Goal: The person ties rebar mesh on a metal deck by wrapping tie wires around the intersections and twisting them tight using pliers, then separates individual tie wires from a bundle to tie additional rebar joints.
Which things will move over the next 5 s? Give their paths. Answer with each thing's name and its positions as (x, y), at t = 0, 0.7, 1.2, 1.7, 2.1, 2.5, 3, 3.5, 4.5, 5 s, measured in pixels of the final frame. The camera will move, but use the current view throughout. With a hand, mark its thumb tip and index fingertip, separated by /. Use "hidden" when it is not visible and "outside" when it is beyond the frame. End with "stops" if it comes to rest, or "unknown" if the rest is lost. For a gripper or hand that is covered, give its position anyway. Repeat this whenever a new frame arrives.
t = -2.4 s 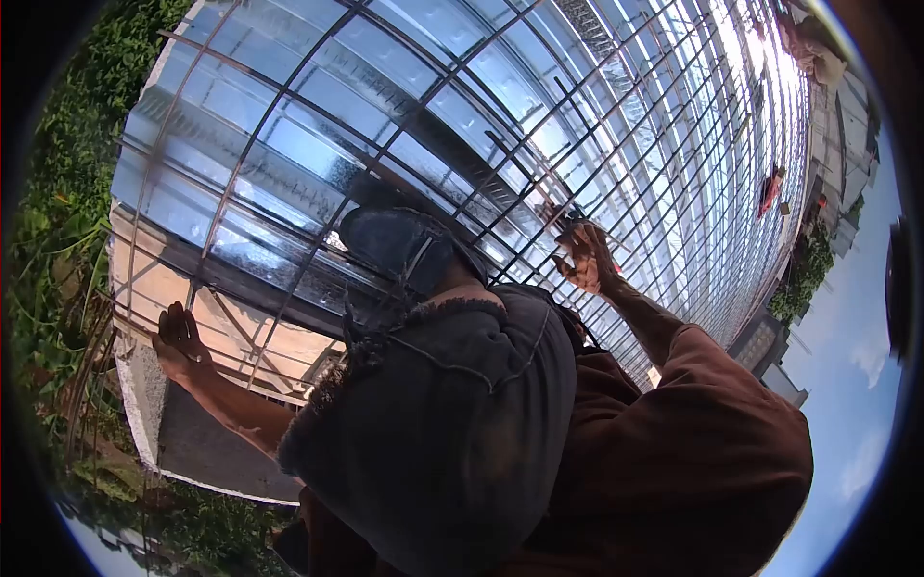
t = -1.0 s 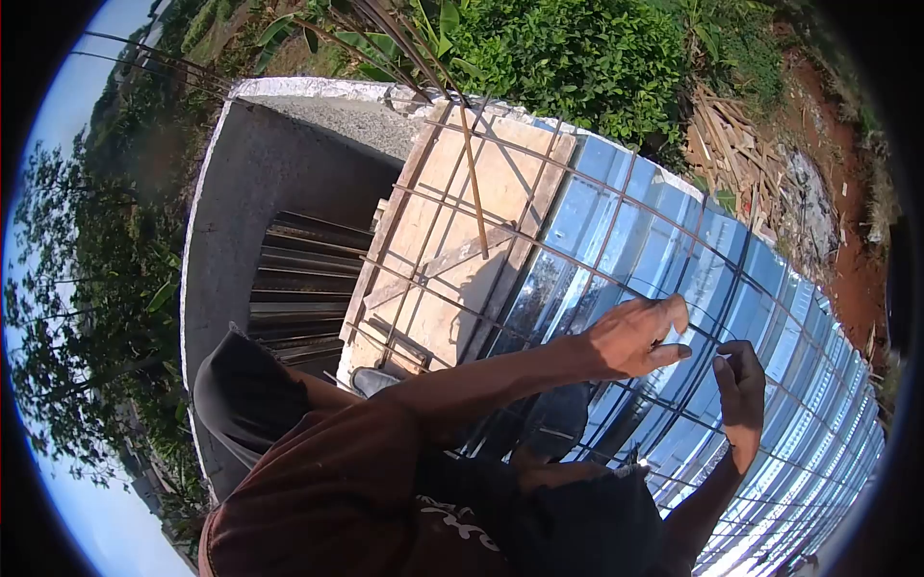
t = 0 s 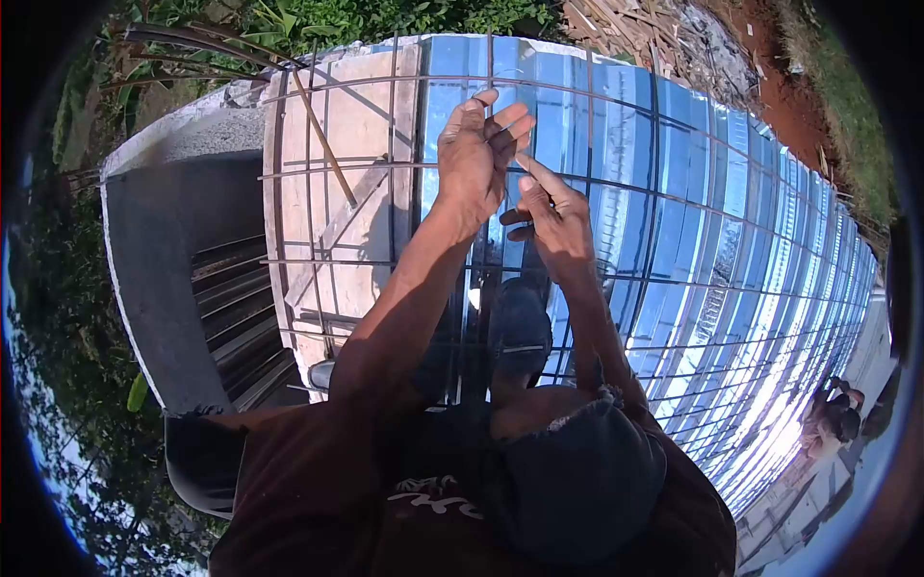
thin tie wire: (505, 144) (453, 170) (583, 142) (576, 135) (541, 90) (530, 97) hidden hidden (226, 203) (294, 172)
left hand: (470, 103)/(496, 99) (378, 116)/(412, 111) (345, 63)/(343, 50) (444, 165)/(433, 161) (444, 168)/(438, 163) (426, 152)/(418, 145) (224, 416)/(237, 415) (288, 530)/(295, 531) (177, 243)/(176, 207) (278, 226)/(284, 226)
right hand: (526, 177)/(517, 161) (523, 230)/(508, 212) (597, 179)/(583, 178) (581, 164)/(572, 164) (545, 116)/(548, 116) (540, 118)/(540, 110) (641, 355)/(638, 347) outside/(664, 548) (229, 170)/(229, 175) (312, 131)/(315, 131)

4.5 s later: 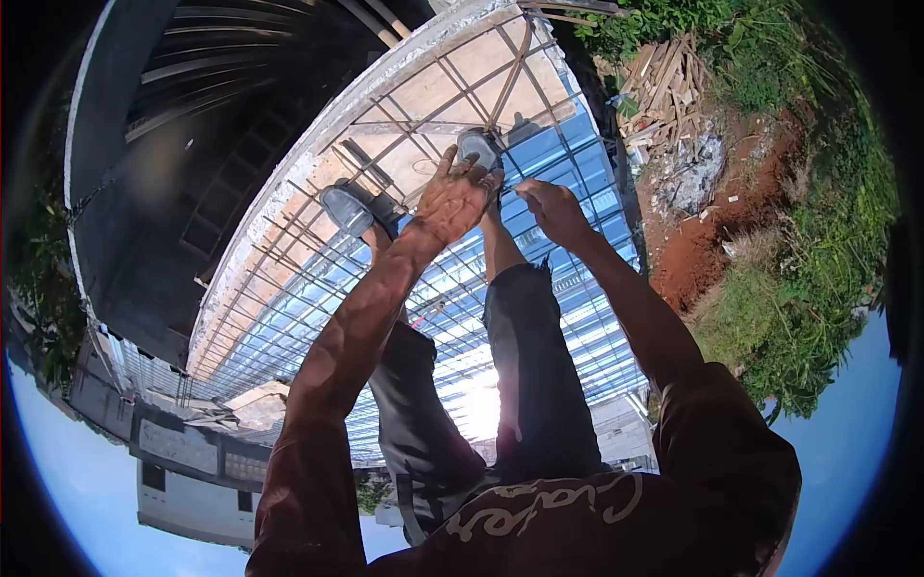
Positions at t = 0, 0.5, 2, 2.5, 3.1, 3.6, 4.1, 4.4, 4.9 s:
red-handled pliers: hidden hidden hidden hidden hidden (416, 321) (362, 301) (323, 286) (484, 100)
thin tie wire: (505, 190) (482, 123) (498, 108) hidden hidden hidden hidden hidden hidden
left hand: (480, 189)/(493, 169) (444, 134)/(443, 132) (525, 121)/(525, 117) (523, 149)/(525, 145) (287, 205)/(282, 196) (399, 317)/(403, 325) (382, 343)/(377, 352) (330, 286)/(312, 282) (484, 135)/(505, 116)
right hand: (528, 197)/(521, 190) (515, 122)/(512, 115) (490, 144)/(493, 130) (481, 144)/(483, 132) (487, 137)/(491, 133) (534, 79)/(543, 75) (561, 94)/(565, 87) (494, 85)/(496, 72) (488, 133)/(484, 113)

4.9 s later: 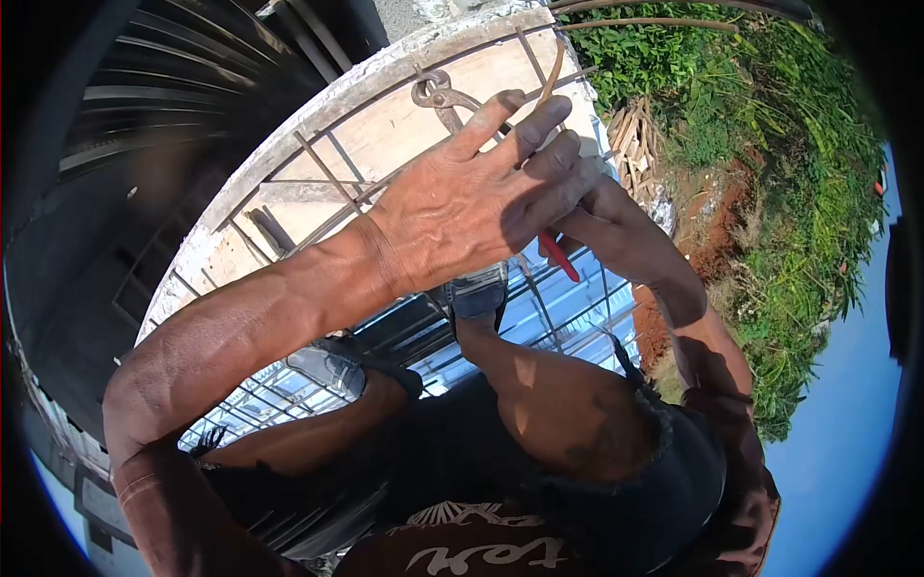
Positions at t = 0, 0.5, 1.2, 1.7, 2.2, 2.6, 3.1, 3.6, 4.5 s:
red-handled pliers: (488, 151) (555, 222) (539, 236) (537, 227) (564, 240) (596, 226) (585, 242) (602, 206) (573, 251)
left hand: (528, 210)/(594, 168) (500, 260)/(511, 241) (500, 255)/(521, 232) (506, 260)/(525, 239) (563, 247)/(582, 220) (594, 207)/(585, 200) (574, 236)/(571, 223) (588, 208)/(581, 206) (564, 262)/(580, 226)
right hand: (546, 205)/(523, 162) (600, 267)/(585, 239) (567, 283)/(558, 260) (571, 252)/(561, 237) (563, 265)/(582, 278) (618, 222)/(612, 190) (584, 262)/(595, 273) (612, 224)/(615, 200) (584, 278)/(571, 287)

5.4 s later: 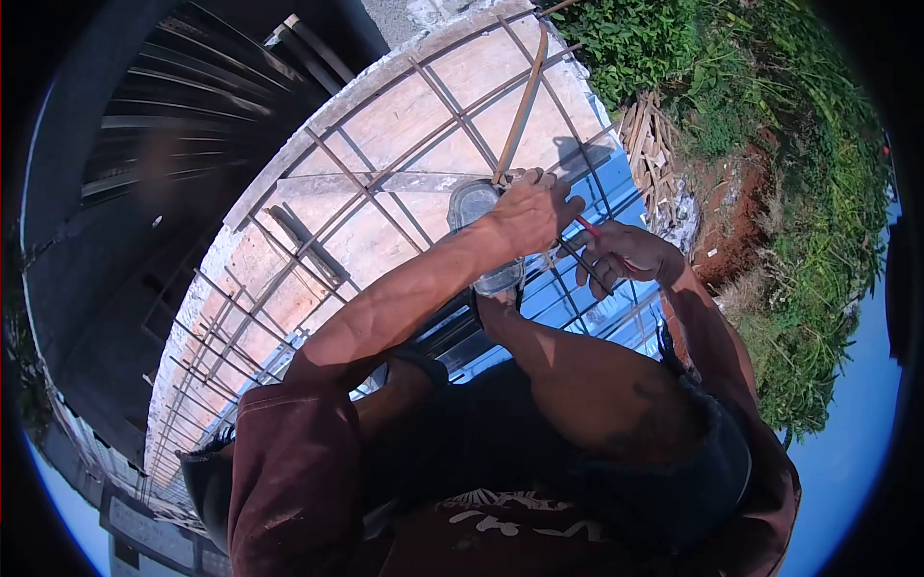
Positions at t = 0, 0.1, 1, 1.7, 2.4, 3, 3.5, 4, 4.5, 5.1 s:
red-handled pliers: (575, 231) (571, 231) (558, 237) (564, 186) (559, 192) (563, 207) (556, 229) (556, 232) (575, 239) (564, 203)
thin tie wire: (502, 182) (501, 182) (500, 169) (509, 188) (507, 186) (502, 182) (502, 182) (502, 182) (502, 182) (520, 163)
left hand: (560, 236)/(567, 212) (555, 229)/(560, 214) (490, 179)/(497, 148) (538, 198)/(553, 198) (539, 196)/(553, 202) (540, 171)/(550, 162) (535, 176)/(553, 184) (535, 185)/(550, 202) (534, 174)/(551, 196) (548, 163)/(547, 174)
right hand: (591, 241)/(569, 256) (580, 249)/(568, 255) (584, 278)/(576, 244) (631, 212)/(603, 178) (607, 215)/(589, 173) (569, 248)/(581, 268) (581, 246)/(588, 276) (585, 232)/(568, 268) (577, 236)/(564, 254) (571, 255)/(560, 228)

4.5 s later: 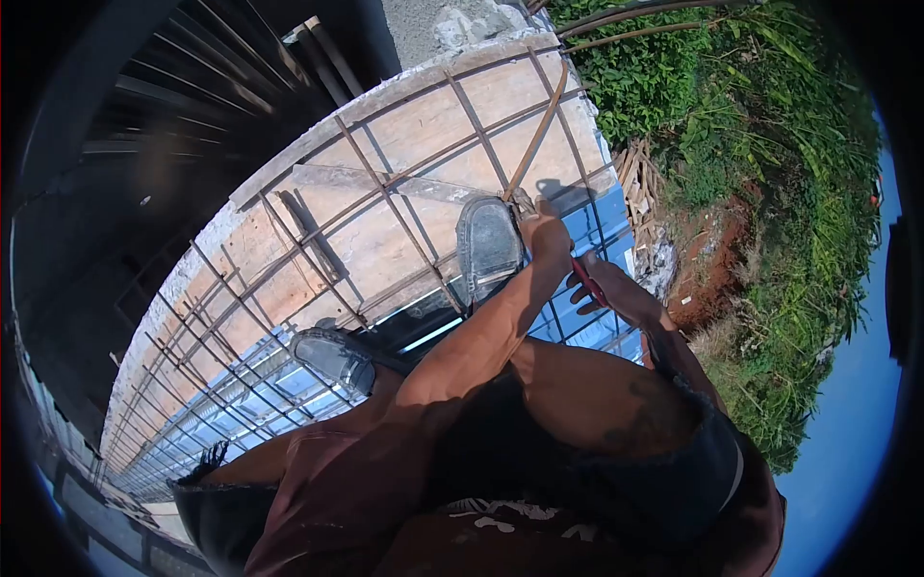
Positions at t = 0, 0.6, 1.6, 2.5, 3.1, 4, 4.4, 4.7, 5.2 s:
red-handled pliers: (572, 263) (567, 227) (567, 250) stops
thin tie wire: (513, 202) (533, 184) (546, 128) (558, 96) (559, 103) (561, 98) (577, 97) (568, 89) (563, 95)
left hand: (541, 198)/(554, 220) (558, 187)/(555, 198) (534, 126)/(526, 127) (546, 94)/(537, 92) (549, 95)/(541, 94) (545, 94)/(540, 92) (588, 112)/(587, 72) (579, 109)/(580, 61) (559, 88)/(560, 70)
right hand: (580, 255)/(564, 273) (572, 273)/(562, 249) (571, 132)/(559, 130) (574, 109)/(577, 106) (576, 108)/(580, 108) (575, 101)/(577, 94) (572, 109)/(588, 84) (573, 90)/(568, 90) (585, 96)/(573, 99)

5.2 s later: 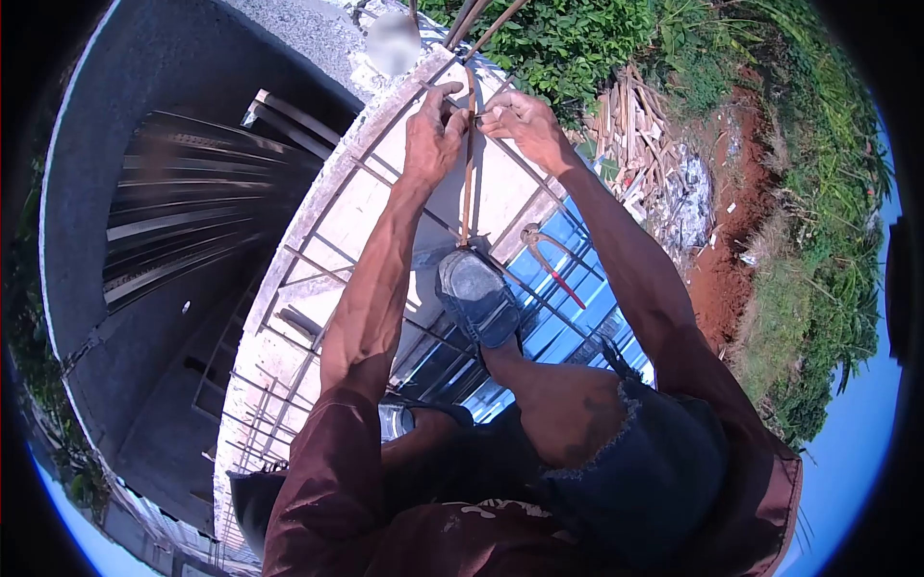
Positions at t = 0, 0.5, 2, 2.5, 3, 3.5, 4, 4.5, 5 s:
red-handled pliers: (550, 263) (550, 263) (567, 250) (557, 111) (529, 116) (524, 117) (525, 111) (523, 121) (547, 132)
thin tie wire: (474, 117) (485, 142) (471, 172) (486, 154) (479, 152) (474, 147) (474, 141) (466, 126) (466, 126)
left hand: (463, 113)/(458, 92) (495, 103)/(502, 77) (473, 179)/(481, 169) (493, 176)/(499, 167) (491, 175)/(499, 165) (487, 177)/(497, 165) (503, 166)/(513, 162) (503, 150)/(527, 159) (532, 95)/(547, 98)
right hand: (496, 106)/(487, 114) (475, 143)/(469, 142) (577, 296)/(574, 283) (617, 130)/(578, 114) (582, 119)/(555, 109) (575, 114)/(552, 117) (560, 105)/(562, 91) (538, 143)/(566, 165) (558, 176)/(572, 178)

